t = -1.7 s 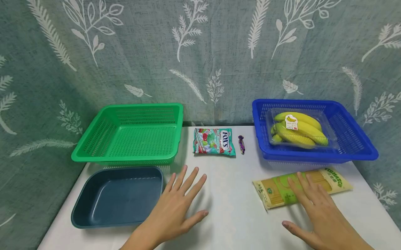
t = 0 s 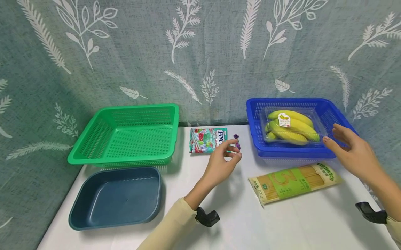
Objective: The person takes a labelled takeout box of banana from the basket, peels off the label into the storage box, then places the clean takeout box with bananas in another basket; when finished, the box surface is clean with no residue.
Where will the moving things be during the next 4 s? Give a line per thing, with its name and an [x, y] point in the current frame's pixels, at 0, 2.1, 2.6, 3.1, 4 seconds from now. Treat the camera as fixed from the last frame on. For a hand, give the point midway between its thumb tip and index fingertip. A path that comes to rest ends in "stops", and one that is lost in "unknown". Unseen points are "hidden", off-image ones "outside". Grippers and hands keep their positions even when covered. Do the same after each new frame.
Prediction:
clear plastic takeout box of bananas: [293, 126] [292, 126] [291, 126] [293, 124] [298, 121]
left hand: [234, 146] [248, 129] stops
right hand: [322, 130] [313, 122] [311, 126] [307, 120] [317, 114]

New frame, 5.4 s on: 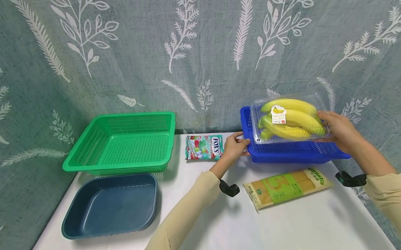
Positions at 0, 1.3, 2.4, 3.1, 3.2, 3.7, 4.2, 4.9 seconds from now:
clear plastic takeout box of bananas: [290, 120] [262, 123] [228, 142] [214, 162] [213, 165] [211, 176] [208, 183] [207, 184]
white sticker label with banana picture: [278, 115] [251, 118] [216, 139] [203, 160] [202, 163] [200, 173] [198, 180] [196, 181]
left hand: [241, 135] [221, 122] [190, 143] [175, 162] [174, 166] [173, 177] [175, 182] [174, 186]
right hand: [312, 111] [285, 118] [253, 139] [239, 157] [237, 160] [233, 172] [229, 182] [228, 179]

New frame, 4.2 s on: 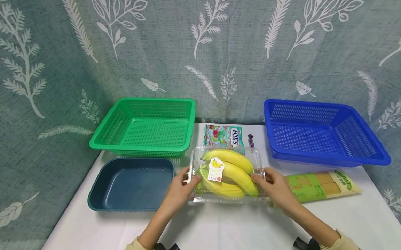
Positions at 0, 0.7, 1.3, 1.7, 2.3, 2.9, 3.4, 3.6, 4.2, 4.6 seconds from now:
right hand: [247, 175] [246, 172] [243, 157] [226, 153] [211, 159] [209, 163] [213, 162] [213, 163] [213, 165] [213, 167]

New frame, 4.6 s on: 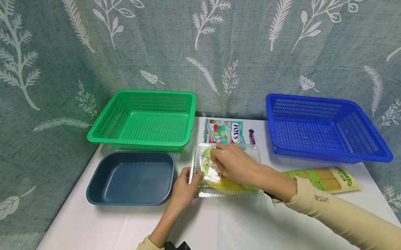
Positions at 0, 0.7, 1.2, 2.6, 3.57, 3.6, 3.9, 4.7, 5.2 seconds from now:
white sticker label with banana picture: [215, 169] [214, 169] [213, 170] [202, 165] [184, 168] [184, 168] [177, 170] [160, 178] [151, 181]
left hand: [194, 169] [194, 169] [194, 170] [189, 174] [139, 183] [135, 181] [105, 175] [88, 178] [88, 178]
right hand: [214, 162] [215, 165] [213, 166] [201, 158] [184, 159] [183, 159] [176, 161] [157, 168] [149, 171]

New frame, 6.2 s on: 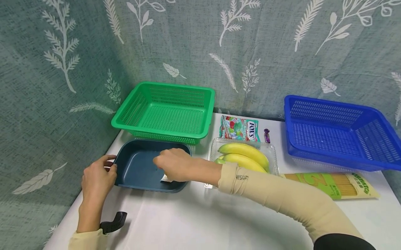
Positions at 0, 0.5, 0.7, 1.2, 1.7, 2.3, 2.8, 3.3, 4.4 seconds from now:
left hand: [111, 160] [111, 160] [111, 160] [113, 159] [135, 148] [183, 156] [205, 157] [206, 156] [211, 160]
right hand: [162, 172] [170, 161] [172, 160] [183, 164] [209, 162] [242, 153] [271, 153] [268, 160] [264, 165]

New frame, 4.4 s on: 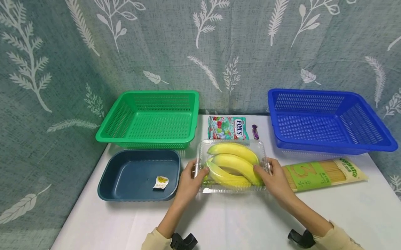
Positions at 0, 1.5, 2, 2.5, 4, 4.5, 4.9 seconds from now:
clear plastic takeout box of bananas: [232, 165] [205, 142] [185, 132] [166, 121] [150, 109] [152, 117] [156, 120]
left hand: [200, 163] [165, 144] [144, 134] [126, 124] [113, 104] [121, 110] [128, 113]
right hand: [253, 162] [232, 139] [215, 128] [197, 117] [171, 99] [172, 108] [174, 112]

